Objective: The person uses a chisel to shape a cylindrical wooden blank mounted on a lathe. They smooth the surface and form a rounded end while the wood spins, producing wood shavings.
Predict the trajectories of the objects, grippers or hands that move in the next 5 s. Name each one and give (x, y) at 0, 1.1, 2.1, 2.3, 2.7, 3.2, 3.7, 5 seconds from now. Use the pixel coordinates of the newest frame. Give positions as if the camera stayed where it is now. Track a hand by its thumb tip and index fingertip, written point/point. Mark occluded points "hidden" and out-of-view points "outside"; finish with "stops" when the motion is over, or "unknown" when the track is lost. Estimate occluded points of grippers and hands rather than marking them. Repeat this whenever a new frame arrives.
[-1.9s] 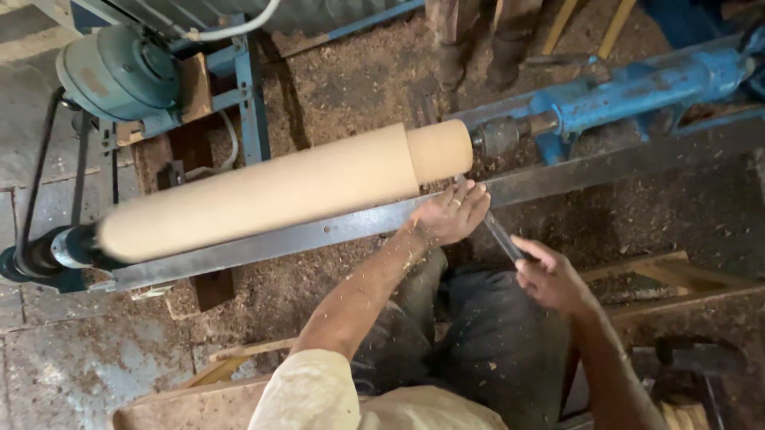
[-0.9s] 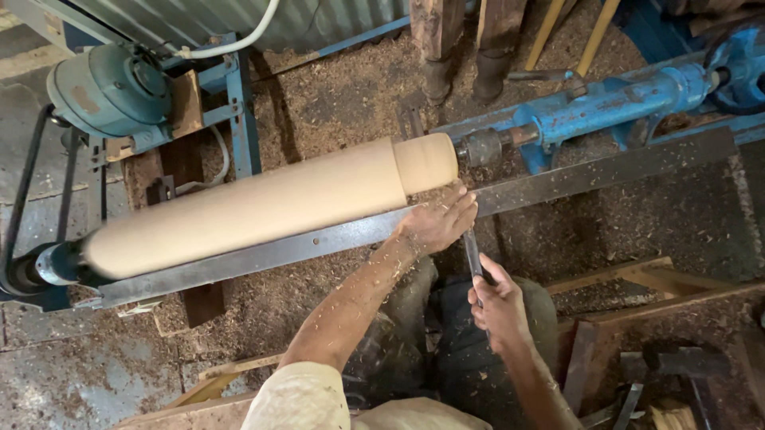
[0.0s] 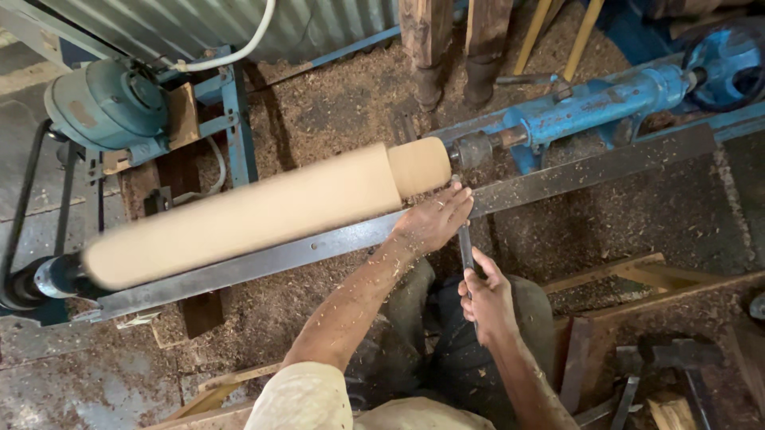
flat steel chisel: (466, 251) (472, 277) (455, 266) (455, 262) (457, 256) (457, 263) stops
left hand: (465, 223)/(468, 198) (461, 299)/(455, 287) (437, 238)/(447, 221) stops
right hand: (466, 272)/(470, 249) (470, 341)/(483, 330) (464, 298)/(462, 275) (462, 293)/(462, 269) (464, 286)/(465, 264) (464, 292)/(463, 266) (463, 290)/(461, 264) (457, 289)/(458, 263)

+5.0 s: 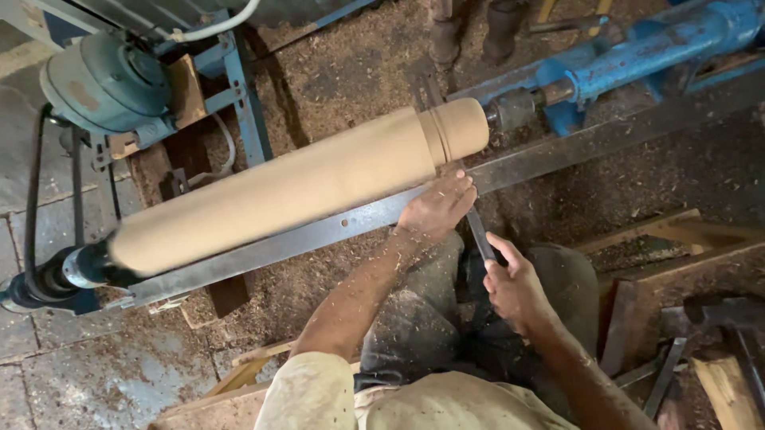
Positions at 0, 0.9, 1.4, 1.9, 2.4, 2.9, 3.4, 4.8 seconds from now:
right hand: (486, 265)/(484, 237) (488, 266)/(486, 238) (495, 262)/(491, 231) (499, 261)/(493, 231) (486, 270)/(485, 241) (493, 264)/(491, 236) (506, 259)/(499, 230) (501, 254)/(495, 227)

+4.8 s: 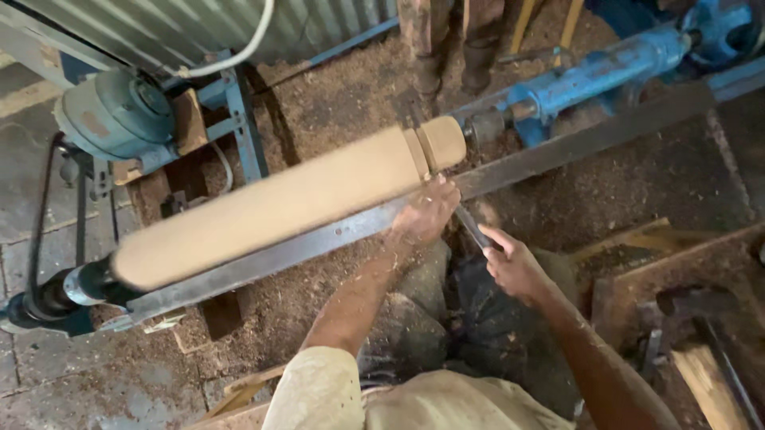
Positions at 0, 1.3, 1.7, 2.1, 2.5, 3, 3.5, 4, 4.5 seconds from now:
right hand: (488, 254)/(481, 230) (487, 253)/(481, 230) (476, 257)/(473, 235) (463, 264)/(465, 242) (463, 265)/(466, 243) (467, 264)/(467, 242) (466, 260)/(467, 239) (469, 257)/(468, 236) (480, 261)/(476, 236)

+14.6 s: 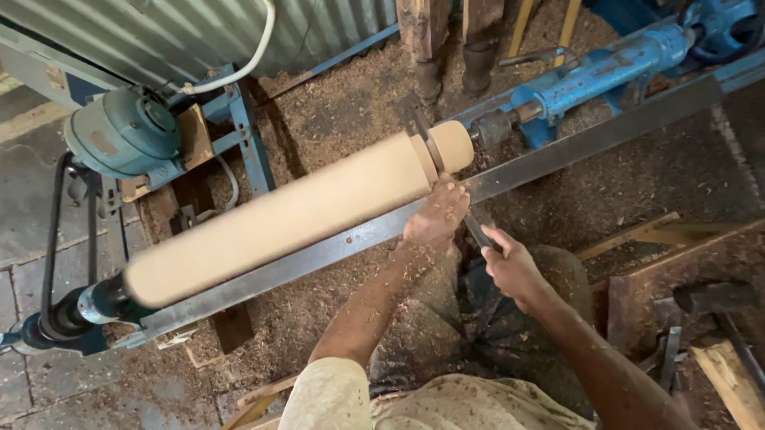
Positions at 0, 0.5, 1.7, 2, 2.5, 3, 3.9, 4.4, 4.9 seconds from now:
flat steel chisel: (478, 233) (475, 236) (471, 237) (470, 237) (470, 234) (469, 231) (469, 234) (471, 233) (505, 228)
left hand: (452, 229)/(463, 198) (457, 223)/(467, 201) (454, 218)/(468, 197) (458, 215)/(468, 196) (458, 213)/(467, 194) (457, 212)/(467, 192) (456, 209)/(461, 191) (450, 222)/(463, 196) (475, 284)/(475, 251)
right hand: (485, 253)/(484, 231) (481, 259)/(480, 237) (471, 258)/(474, 238) (471, 258)/(476, 237) (470, 253)/(473, 233) (470, 253)/(474, 234) (471, 252)/(471, 233) (474, 250)/(472, 230) (515, 267)/(518, 241)

